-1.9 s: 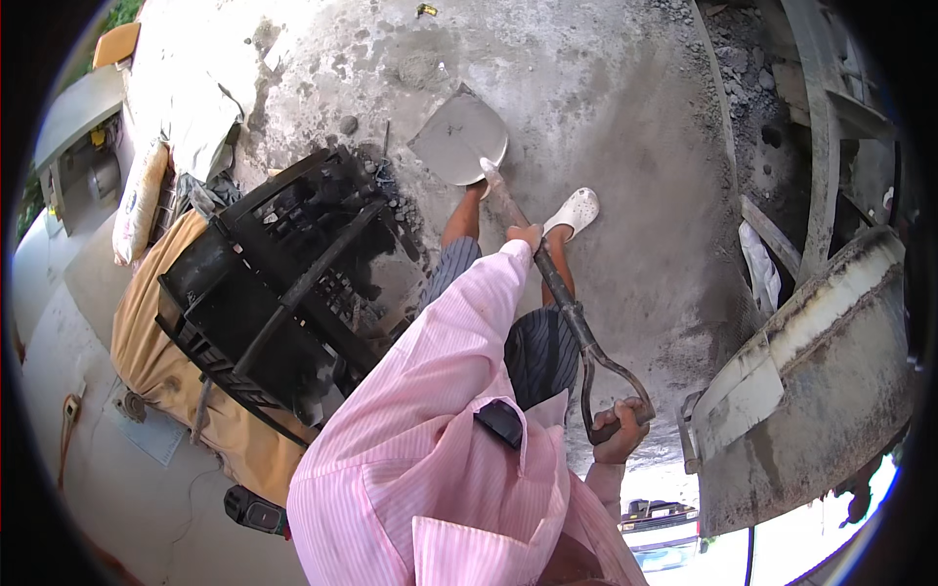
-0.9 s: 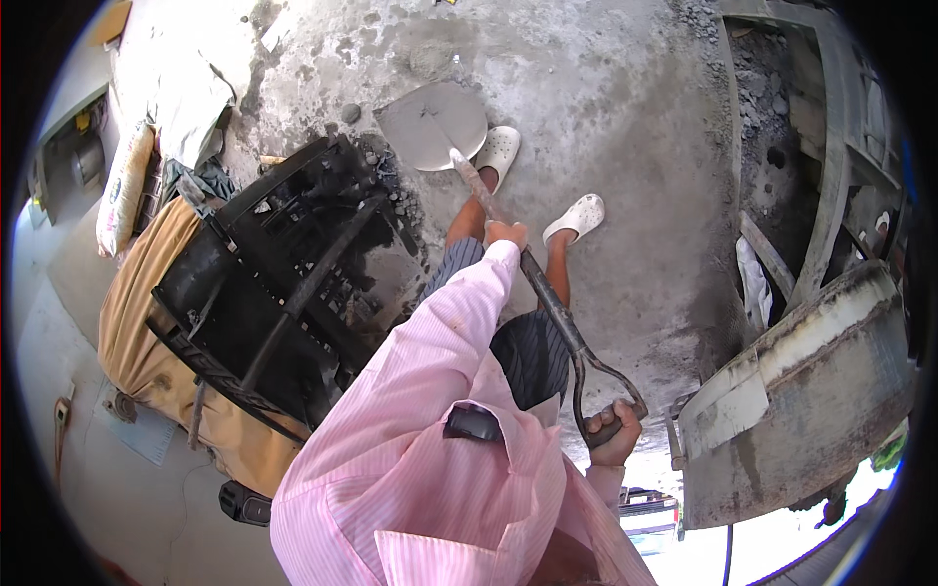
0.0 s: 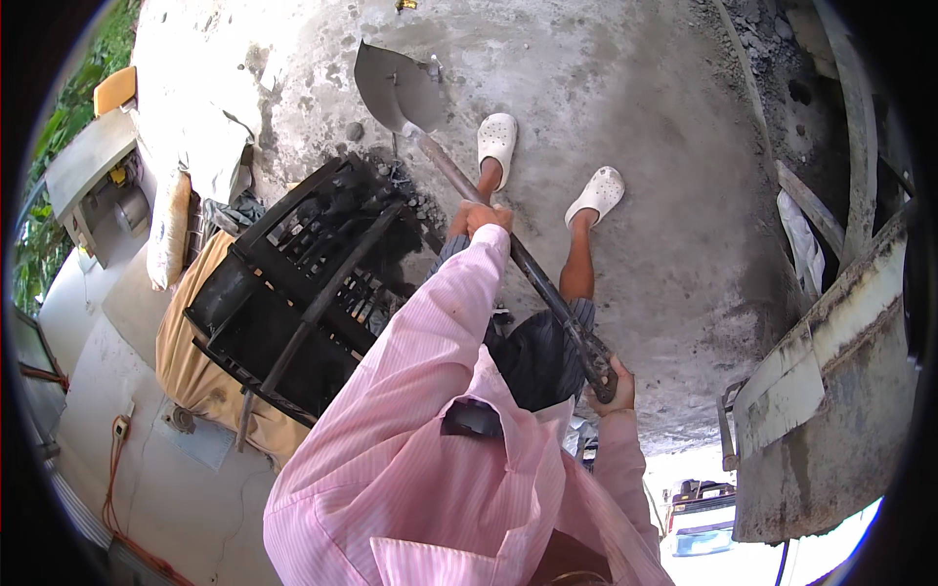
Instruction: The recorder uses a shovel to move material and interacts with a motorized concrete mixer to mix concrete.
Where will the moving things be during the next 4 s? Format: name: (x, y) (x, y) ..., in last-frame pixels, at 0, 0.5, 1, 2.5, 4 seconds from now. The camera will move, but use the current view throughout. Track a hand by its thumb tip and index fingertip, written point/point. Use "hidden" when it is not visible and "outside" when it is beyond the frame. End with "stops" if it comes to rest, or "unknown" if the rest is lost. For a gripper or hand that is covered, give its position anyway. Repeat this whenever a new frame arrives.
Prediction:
metal shovel with D-handle: (491, 223) (479, 225) (509, 161) (331, 142) (806, 395)
left hand: (436, 207)/(415, 210) (478, 211)/(457, 210) (524, 155)/(483, 148) (339, 108)/(345, 111) (776, 452)/(792, 433)
right hand: (596, 329)/(587, 332) (610, 340)/(601, 343) (624, 336)/(617, 339) (472, 249)/(485, 251) (591, 400)/(585, 393)

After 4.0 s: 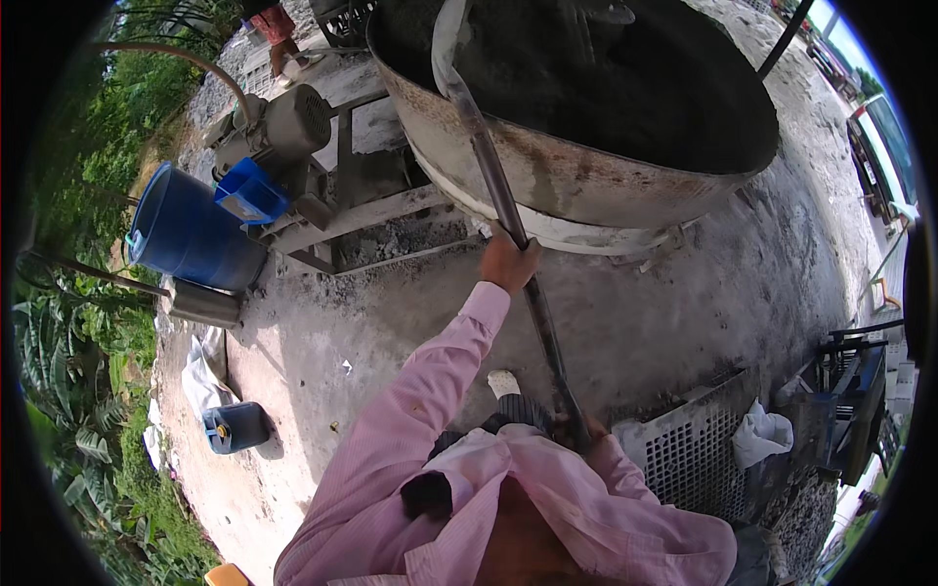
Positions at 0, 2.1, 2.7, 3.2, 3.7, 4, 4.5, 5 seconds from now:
metal shovel with D-handle: (507, 220) (401, 415) (362, 467) (421, 439) (376, 455) (357, 486) (395, 457) (400, 306)
left hand: (534, 240)/(510, 234) (412, 399)/(420, 396) (366, 458)/(371, 457) (432, 424)/(438, 424) (385, 446)/(390, 445) (364, 479)/(367, 480) (398, 444)/(405, 445) (421, 304)/(415, 307)
right hand: (559, 422)/(554, 425) (412, 403)/(412, 396) (390, 445)/(394, 441) (458, 419)/(462, 413) (388, 439)/(391, 436) (377, 456)/(382, 455) (492, 433)/(500, 434) (580, 421)/(575, 427)

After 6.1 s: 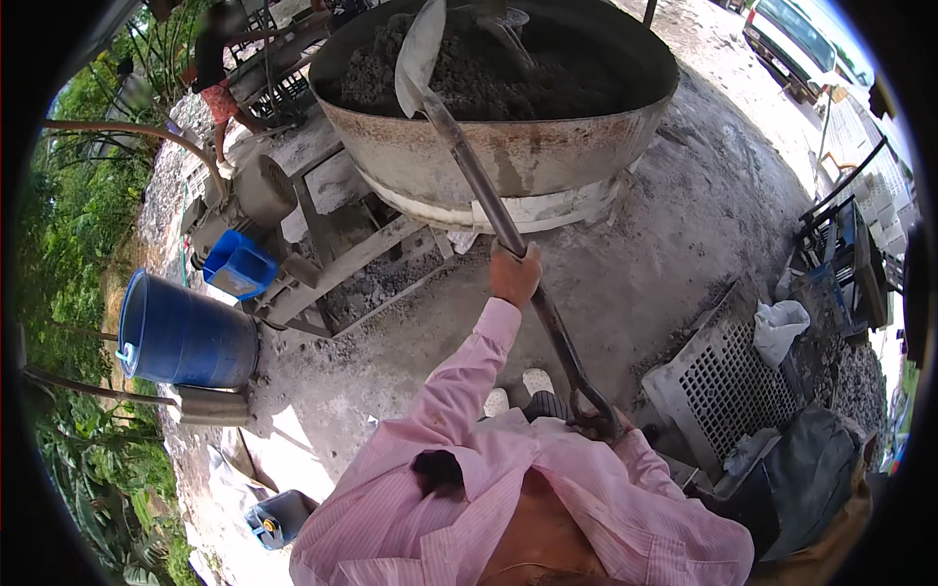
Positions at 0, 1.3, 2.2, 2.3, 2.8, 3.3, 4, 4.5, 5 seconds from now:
metal shovel with D-handle: (501, 227) (579, 329) (593, 204) (612, 178) (641, 197) (579, 242) (609, 309) (640, 287) (617, 259)
left hand: (534, 243)/(520, 246) (527, 317)/(535, 320) (649, 205)/(651, 208) (668, 190)/(667, 193) (652, 188)/(650, 198) (649, 264)/(649, 268) (568, 297)/(580, 305) (513, 264)/(520, 269) (380, 155)/(387, 157)
right hand: (590, 397)/(578, 399) (703, 325)/(710, 301) (726, 351)/(714, 355) (726, 348)/(718, 350) (723, 345)/(721, 355) (700, 358)/(698, 359) (732, 299)/(731, 273) (696, 280)/(699, 274) (692, 240)/(693, 236)

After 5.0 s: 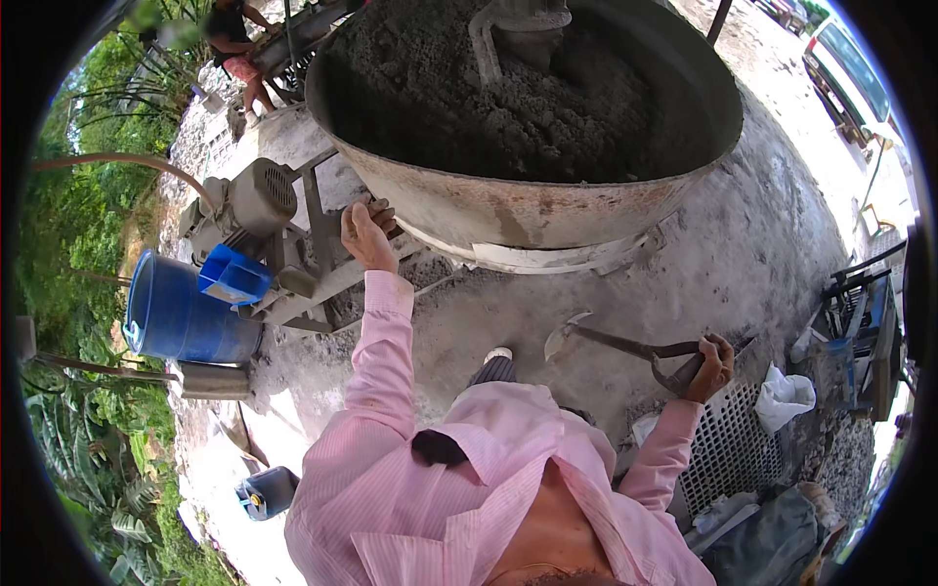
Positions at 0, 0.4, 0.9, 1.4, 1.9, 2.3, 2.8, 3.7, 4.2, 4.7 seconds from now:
metal shovel with D-handle: (619, 343) (655, 323) (674, 316) (667, 291) (657, 270) (654, 265) (655, 242) (695, 244) stops
left hand: (358, 202)/(370, 198) (324, 130)/(332, 124) (347, 110)/(334, 102) (348, 105)/(338, 100) (354, 105)/(348, 107) (353, 106)/(348, 109) (355, 112)/(356, 116) (371, 119)/(364, 120) stops
right hand: (708, 344)/(711, 336) (749, 352)/(748, 352) (756, 324)/(747, 337) (743, 268)/(739, 293) (719, 230)/(722, 254) (715, 227)/(720, 249) (706, 217)/(712, 239) (716, 213)/(721, 239) (724, 217)/(727, 239) (719, 207)/(725, 232)

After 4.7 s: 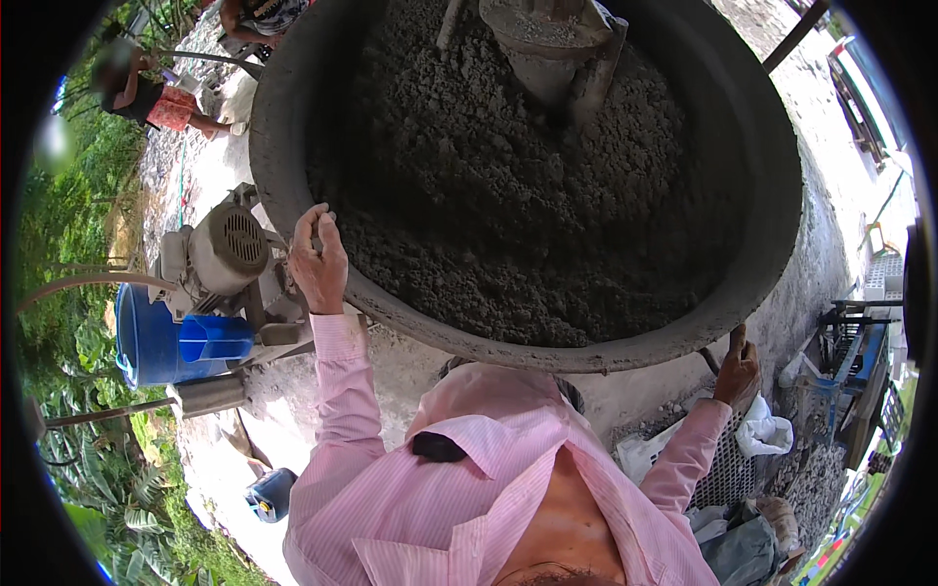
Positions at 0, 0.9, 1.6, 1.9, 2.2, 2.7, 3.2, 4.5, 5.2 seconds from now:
metal shovel with D-handle: (709, 359) (712, 358) (707, 360) (695, 355) (663, 354) (646, 370) (619, 354) hidden hidden
dark gray concrete lump: hidden hidden hidden hidden hidden (464, 164) (337, 249) (307, 201) (302, 198)
left hand: (321, 216)/(321, 206) (297, 231)/(297, 212) (276, 239)/(281, 216) (314, 190)/(310, 175) (402, 174)/(418, 149) (457, 177)/(482, 147) (344, 257)/(348, 233) (315, 198)/(319, 176) (311, 193)/(309, 175)
right hand: (741, 326)/(738, 342) (746, 325)/(742, 345) (739, 324)/(735, 344) (726, 320)/(725, 338) (697, 333)/(699, 355) (720, 406)/(722, 390) (668, 351)/(679, 333) (634, 250)/(637, 242) (574, 258)/(571, 249)

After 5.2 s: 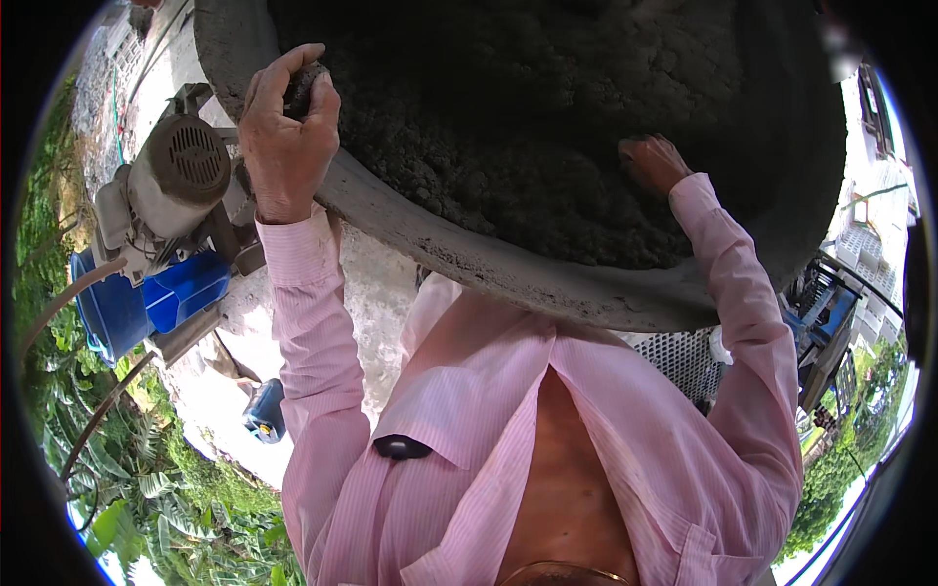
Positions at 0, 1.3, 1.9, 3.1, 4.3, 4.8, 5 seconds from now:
dark gray concrete lump: (303, 88) (366, 94) (668, 343) hidden (409, 142) (449, 169) (499, 166)
small gray concrete lump: hidden hidden (665, 343) hidden (758, 267) hidden hidden
left hand: (319, 78)/(314, 49) (388, 90)/(389, 65) (676, 351)/(692, 322) (660, 354)/(664, 365) (420, 136)/(407, 113) (479, 170)/(461, 146) (505, 189)/(512, 153)
right hand: (632, 168)/(627, 155) (595, 210)/(595, 178) (646, 355)/(668, 338) (650, 376)/(665, 356) (767, 269)/(762, 263) (771, 280)/(761, 277) (763, 269)/(757, 269)

